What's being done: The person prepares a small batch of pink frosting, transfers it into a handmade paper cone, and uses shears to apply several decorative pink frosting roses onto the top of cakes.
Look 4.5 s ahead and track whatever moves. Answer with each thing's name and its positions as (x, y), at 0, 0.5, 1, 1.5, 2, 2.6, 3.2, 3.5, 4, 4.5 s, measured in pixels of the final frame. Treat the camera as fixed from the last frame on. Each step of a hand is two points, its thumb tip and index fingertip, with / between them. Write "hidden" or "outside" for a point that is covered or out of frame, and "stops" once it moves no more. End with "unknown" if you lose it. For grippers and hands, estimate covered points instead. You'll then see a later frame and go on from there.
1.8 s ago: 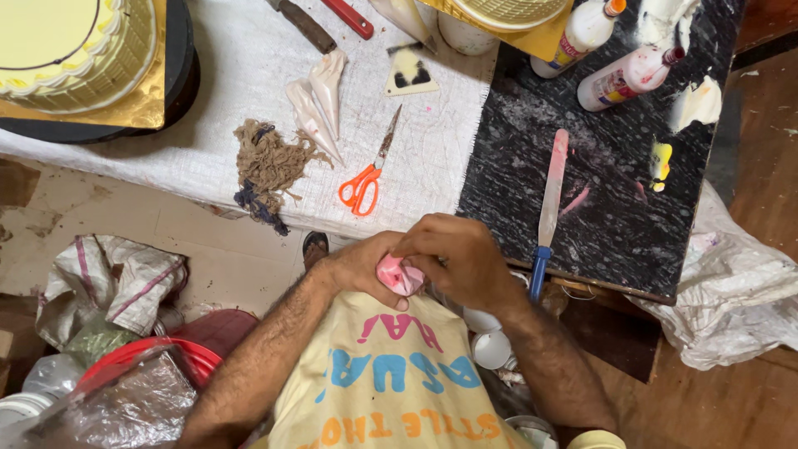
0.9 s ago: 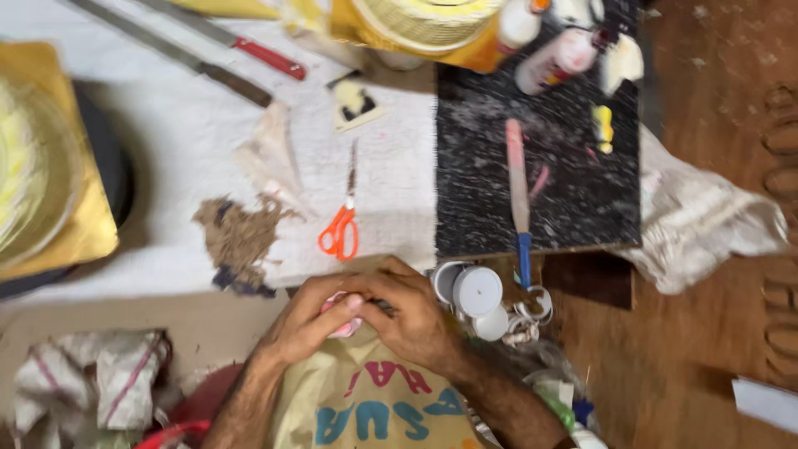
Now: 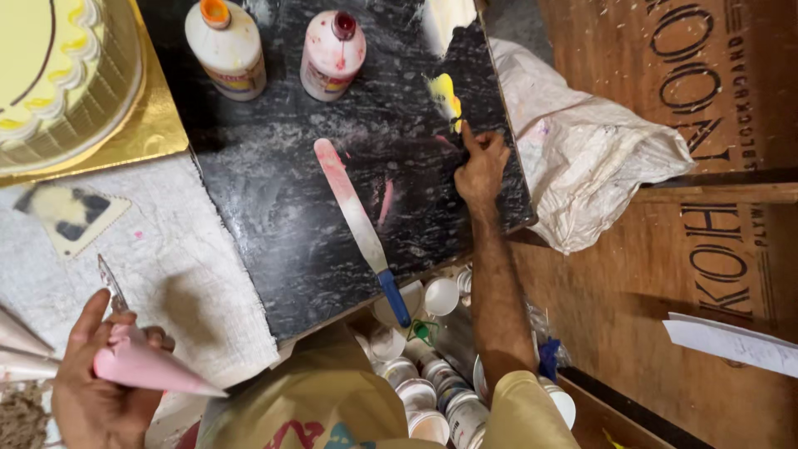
pink frosting piping cone: (147, 365) (156, 346) (100, 382) (3, 426) (1, 444) (39, 438) (52, 432) outside outside outside
left hand: (98, 332)/(106, 299) (136, 337)/(150, 292) outside/(66, 319) outside outside outside outside/(11, 366) outside/(2, 372) outside outside
right hand: (474, 169)/(464, 130) (419, 213)/(408, 200) (134, 416)/(55, 415) (295, 318)/(254, 283) (247, 346)/(234, 314) outside (212, 370)/(174, 369) (335, 308)/(309, 260) (132, 421)/(74, 435) outside

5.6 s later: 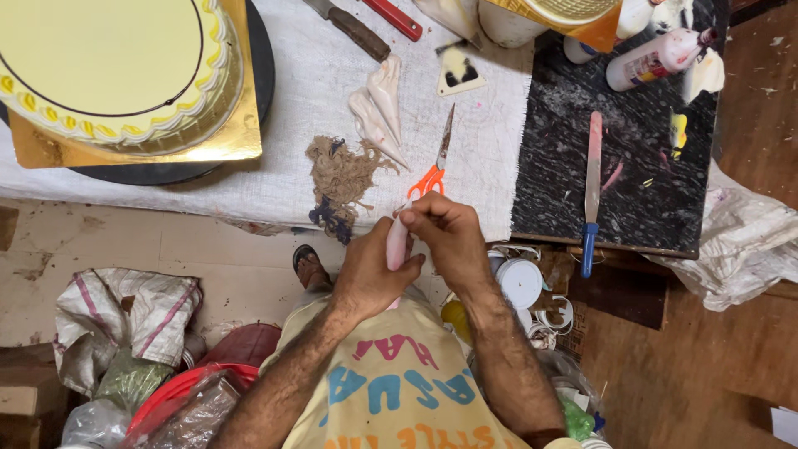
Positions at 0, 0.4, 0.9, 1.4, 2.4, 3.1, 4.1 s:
pink frosting piping cone: (398, 247) (399, 251) (399, 259) (401, 257) (231, 381) outside outside
orange-handled scissors: (438, 166) (438, 166) (438, 166) (438, 166) (423, 228) (332, 373) (352, 360)
left hand: (421, 259)/(404, 236) (415, 265)/(394, 208) (416, 269)/(396, 207) (419, 277)/(401, 220) (187, 371)/(179, 333) outside outside
right hand: (405, 217)/(400, 219) (402, 235)/(396, 237) (403, 237)/(400, 237) (418, 228)/(422, 228) (414, 278)/(413, 209) (371, 430)/(307, 365) (379, 435)/(319, 374)

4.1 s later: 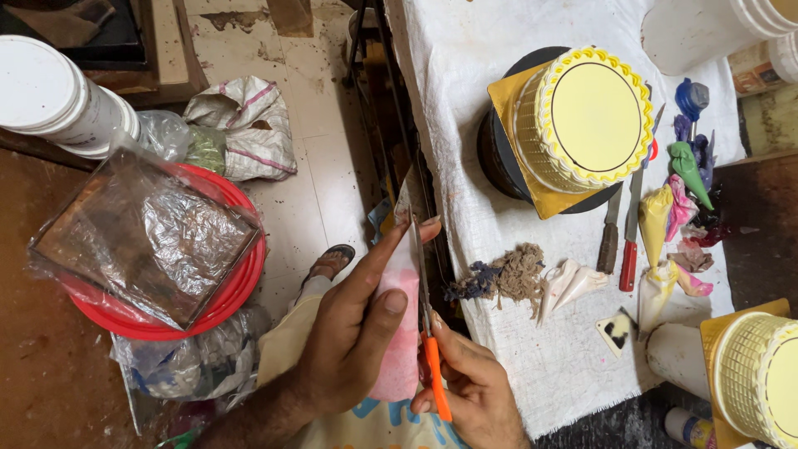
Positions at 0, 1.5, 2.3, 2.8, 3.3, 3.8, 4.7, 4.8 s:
pink frosting piping cone: (399, 318) (328, 293) (361, 230) (514, 318) outside outside outside outside
orange-handled scissors: (429, 337) (359, 316) (539, 263) (510, 275) stops
left hand: (396, 295)/(397, 226) (334, 250)/(335, 204) (391, 200)/(396, 192) (552, 284)/(556, 275) outside outside outside outside
right hand: (415, 397)/(427, 317) (368, 353)/(371, 280) (545, 275)/(550, 274) (540, 365)/(558, 353) outside outside outside outside

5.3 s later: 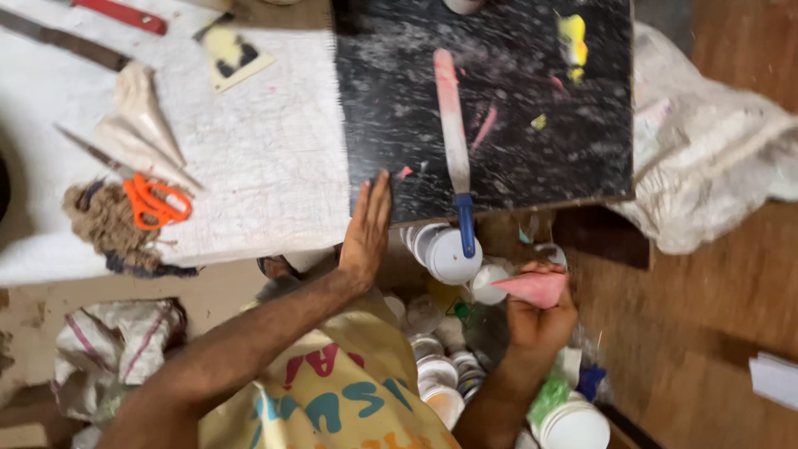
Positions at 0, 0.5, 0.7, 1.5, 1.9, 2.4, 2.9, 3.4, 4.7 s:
pink frosting piping cone: (534, 289) (335, 185) (265, 130) (252, 104) (252, 104) (252, 104) (252, 104) (263, 72) outside
thin blue flower stick: hidden hidden hidden hidden hidden outside (107, 161) (16, 240) outside
long red-handled knife: (112, 11) (112, 11) (112, 11) (112, 11) (112, 11) outside outside stops
brown frayed rag: (110, 224) (50, 172) (29, 196) outside outside stops
left hand: (377, 248)/(385, 194) (104, 181)/(80, 158) (34, 162)/(39, 162) (89, 184)/(67, 168) (118, 179)/(94, 164) (109, 195)/(86, 175) (57, 247)/(15, 194) (24, 252)/(41, 235) outside
right hand: (565, 273)/(559, 267) (330, 139)/(313, 135) (260, 89)/(263, 86) outside outside outside (91, 167)/(108, 173) (224, 77)/(278, 57) outside

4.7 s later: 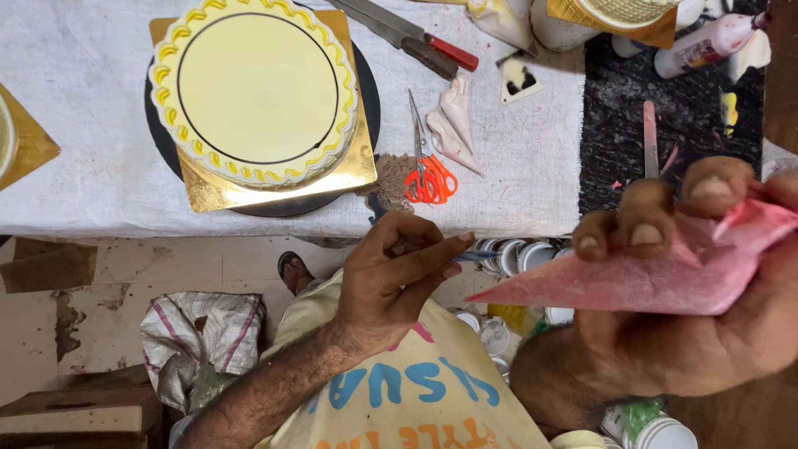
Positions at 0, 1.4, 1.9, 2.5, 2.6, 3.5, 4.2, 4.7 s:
pink frosting piping cone: (661, 274) (655, 278) (655, 280) (655, 278) (658, 277) (597, 151) (600, 130) (600, 130)
thin blue flower stick: (471, 254) (465, 261) (478, 259) (491, 257) (493, 256) hidden hidden hidden
pink frosting rose: hidden (498, 252) (511, 242) (520, 233) (523, 233) (413, 277) (389, 292) (396, 300)
left hand: (454, 270)/(466, 239) (466, 287)/(478, 240) (474, 289)/(488, 242) (475, 277)/(496, 251) (475, 273)/(497, 253) (407, 298)/(417, 286) (388, 302)/(397, 296) (402, 300)/(405, 296)
right hand: outside/(755, 203) (643, 280)/(691, 220) (607, 298)/(687, 236) (584, 309)/(678, 242) (585, 309)/(671, 237) (617, 112)/(625, 105) (605, 260)/(638, 221) (565, 270)/(606, 236)

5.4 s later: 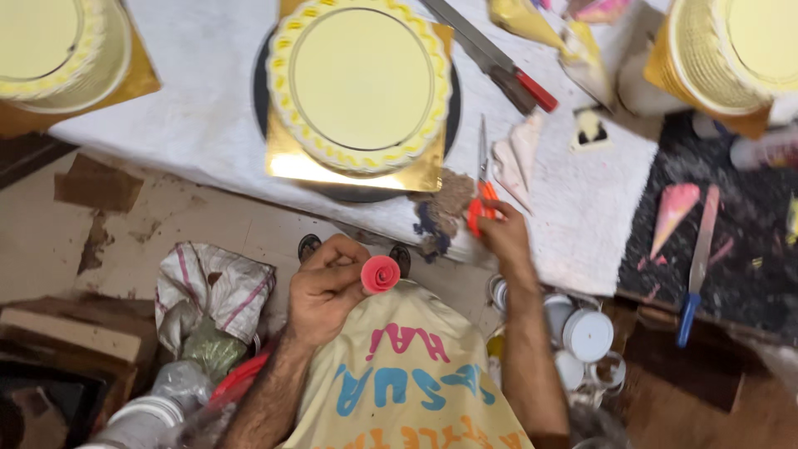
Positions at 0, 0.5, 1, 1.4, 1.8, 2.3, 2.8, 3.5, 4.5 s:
red-orange-handled scissors: (481, 210) (424, 319) (409, 315) (409, 317) (453, 251) (471, 221) (407, 201) (357, 176) (657, 311)
thin blue flower stick: hidden (357, 240) (360, 252) (362, 273) (306, 243) (225, 175) (239, 210) (228, 208) (381, 289)
pink frosting rose: (380, 274) (397, 247) (401, 257) (399, 272) (468, 204) (495, 181) (436, 173) (384, 157) (319, 181)
yellow cake on gold board: (362, 81) (362, 81) (362, 81) (362, 81) (362, 81) (380, 93) (344, 80) (355, 92) (349, 137)
black round turntable: (358, 106) (358, 106) (358, 106) (358, 106) (358, 106) (368, 109) (330, 100) (340, 116) (364, 159)
left hand: (380, 287)/(380, 270) (359, 261)/(349, 246) (361, 269)/(348, 261) (353, 273)/(360, 260) (345, 248)/(315, 255) (275, 189)/(252, 191) (277, 230)/(256, 226) (273, 225)/(248, 224) (402, 310)/(379, 307)
right hand: (478, 221)/(487, 200) (457, 347)/(451, 297) (448, 334)/(437, 285) (447, 343)/(433, 293) (483, 292)/(489, 247) (496, 269)/(511, 227) (443, 254)/(453, 210) (405, 224)/(405, 189) (628, 315)/(641, 320)

